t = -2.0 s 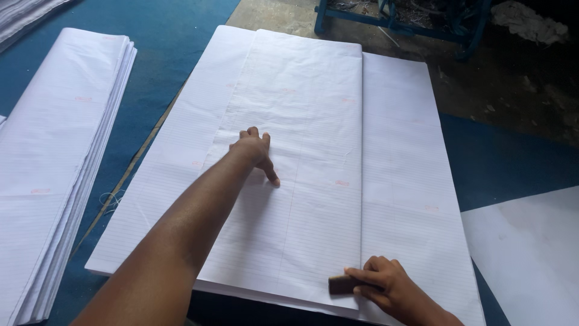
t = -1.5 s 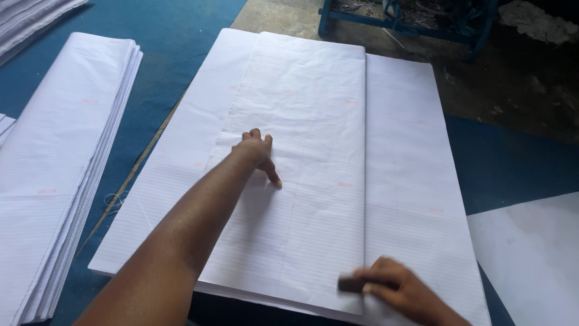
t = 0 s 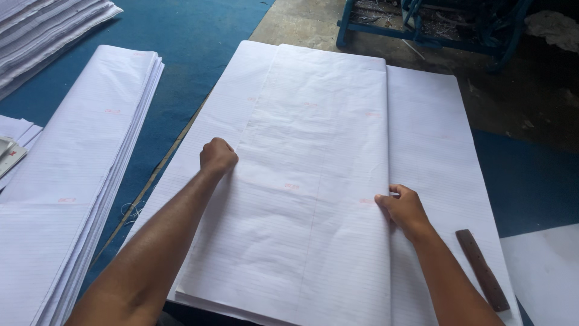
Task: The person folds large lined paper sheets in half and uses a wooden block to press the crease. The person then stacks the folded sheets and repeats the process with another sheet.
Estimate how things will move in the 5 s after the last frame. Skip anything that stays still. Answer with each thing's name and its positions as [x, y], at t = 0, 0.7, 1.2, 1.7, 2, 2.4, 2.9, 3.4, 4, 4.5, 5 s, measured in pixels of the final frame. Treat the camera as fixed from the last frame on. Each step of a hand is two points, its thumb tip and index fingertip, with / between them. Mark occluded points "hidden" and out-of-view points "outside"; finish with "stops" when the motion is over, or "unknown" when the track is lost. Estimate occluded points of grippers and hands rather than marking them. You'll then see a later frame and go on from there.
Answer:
folded bunch of lined paper sheets: [306, 174] [326, 181] [309, 173] [308, 174] [307, 176] [303, 175] [297, 174] stops
left hand: [232, 158]/[233, 157] [254, 168]/[251, 169] [255, 169]/[255, 167] [256, 169]/[256, 166] [257, 168]/[259, 166] [258, 168]/[260, 165] [258, 168]/[261, 165] [262, 169]/[261, 164] [266, 163]/[264, 166] stops
right hand: [377, 197]/[389, 191] [379, 187]/[386, 175] [304, 182]/[317, 174] [325, 187]/[352, 163] [315, 186]/[343, 160] [306, 183]/[332, 158] [313, 170]/[327, 149] [310, 172]/[326, 151] [309, 173]/[324, 154] stops

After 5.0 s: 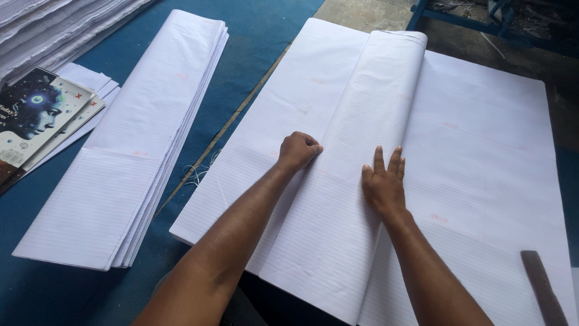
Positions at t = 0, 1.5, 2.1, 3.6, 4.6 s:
dark wooden block: [543, 290] [543, 290] [543, 290] [526, 288] [399, 137]
left hand: [321, 148]/[317, 148] [317, 150]/[317, 151] [324, 146]/[327, 143] [346, 150]/[345, 129] [340, 161]/[341, 136]
right hand: [366, 166]/[382, 149] [364, 169]/[381, 151] [364, 169]/[381, 151] [519, 290]/[531, 271] [403, 154]/[393, 136]

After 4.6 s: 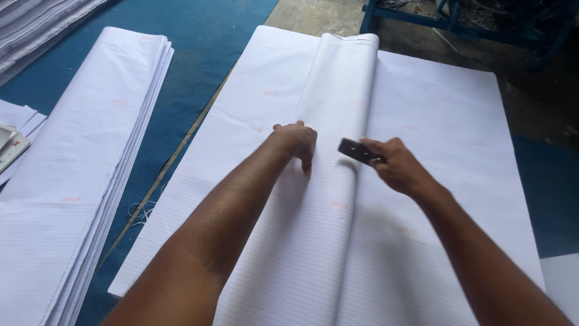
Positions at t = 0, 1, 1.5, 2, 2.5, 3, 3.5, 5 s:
dark wooden block: [360, 152] [353, 143] [362, 105] [358, 99] [359, 96] [363, 67] [367, 45] [360, 110]
folded bunch of lined paper sheets: [322, 172] [328, 163] [332, 157] [332, 159] [333, 153] [337, 144] hidden [328, 153]
left hand: [309, 176]/[308, 148] [304, 196]/[322, 137] [304, 197]/[323, 139] [313, 161]/[321, 131] [310, 157]/[325, 101] [311, 162]/[324, 103] unknown
right hand: [373, 162]/[361, 144] [365, 161]/[357, 144] [374, 120]/[367, 107] [371, 116]/[365, 103] [374, 117]/[367, 103] [377, 89]/[374, 75] [382, 63]/[383, 50] [370, 129]/[367, 115]

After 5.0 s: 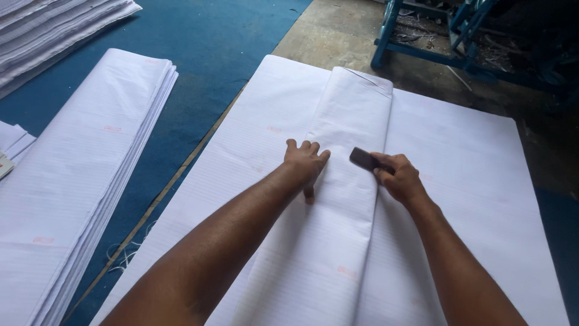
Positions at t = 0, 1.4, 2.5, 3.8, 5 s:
dark wooden block: [368, 161] [359, 198] [357, 205] [337, 287] [347, 253]
folded bunch of lined paper sheets: [331, 195] [324, 217] [323, 217] [321, 223] [314, 223]
left hand: [310, 206]/[326, 153] [286, 218]/[270, 218] [275, 224]/[267, 225] [277, 219]/[265, 213] [264, 261]/[249, 260]
right hand: [376, 171]/[373, 156] [367, 210]/[364, 192] [365, 217]/[363, 199] [346, 303]/[346, 276] [353, 270]/[354, 248]

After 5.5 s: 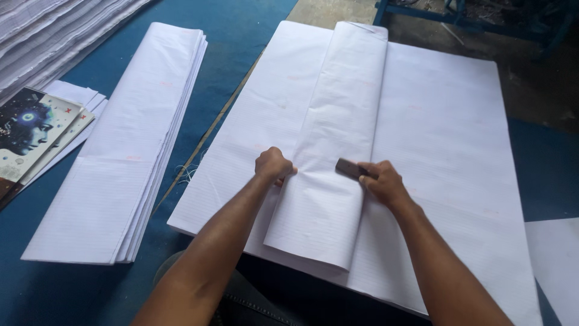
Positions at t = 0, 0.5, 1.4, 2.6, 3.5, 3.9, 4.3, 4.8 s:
dark wooden block: [354, 170] [350, 206] [338, 253] [555, 292] [555, 292] [554, 291] hidden hidden
folded bunch of lined paper sheets: [336, 140] [336, 139] [329, 136] [336, 143] [332, 141] [311, 132] [279, 122] [262, 138]
left hand: [295, 169]/[285, 169] [295, 168]/[285, 168] [289, 166]/[278, 163] [369, 190]/[364, 172] [362, 162]/[361, 159] [335, 112]/[328, 117] [265, 93]/[257, 103] [231, 138]/[228, 138]
right hand: [361, 180]/[360, 165] [356, 216]/[353, 200] [345, 262]/[339, 243] [553, 290]/[554, 280] [533, 231]/[540, 227] [376, 166]/[375, 170] [298, 147]/[295, 165] [275, 158]/[299, 162]

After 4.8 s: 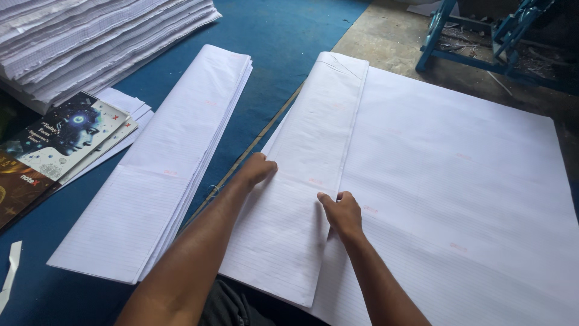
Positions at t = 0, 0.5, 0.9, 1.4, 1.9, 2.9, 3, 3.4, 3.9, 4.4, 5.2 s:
folded bunch of lined paper sheets: [305, 170] [309, 172] [308, 174] [303, 176] [223, 159] [175, 182] [174, 181] [176, 180] [173, 179] [164, 173] [164, 173]
left hand: [274, 166]/[268, 165] [276, 171]/[269, 167] [281, 174]/[275, 173] [279, 172]/[270, 158] [202, 156]/[195, 142] [148, 188]/[132, 176] [147, 187]/[133, 176] [148, 187]/[130, 174] [147, 187]/[136, 164] [176, 178]/[173, 167] [252, 215]/[239, 203]
right hand: [320, 194]/[341, 199] [319, 186]/[341, 199] [324, 181]/[329, 189] [317, 189]/[331, 182] [241, 172]/[257, 159] [180, 200]/[196, 187] [179, 198]/[195, 185] [181, 199]/[204, 185] [178, 201]/[214, 182] [209, 199]/[221, 181] [436, 254]/[440, 236]

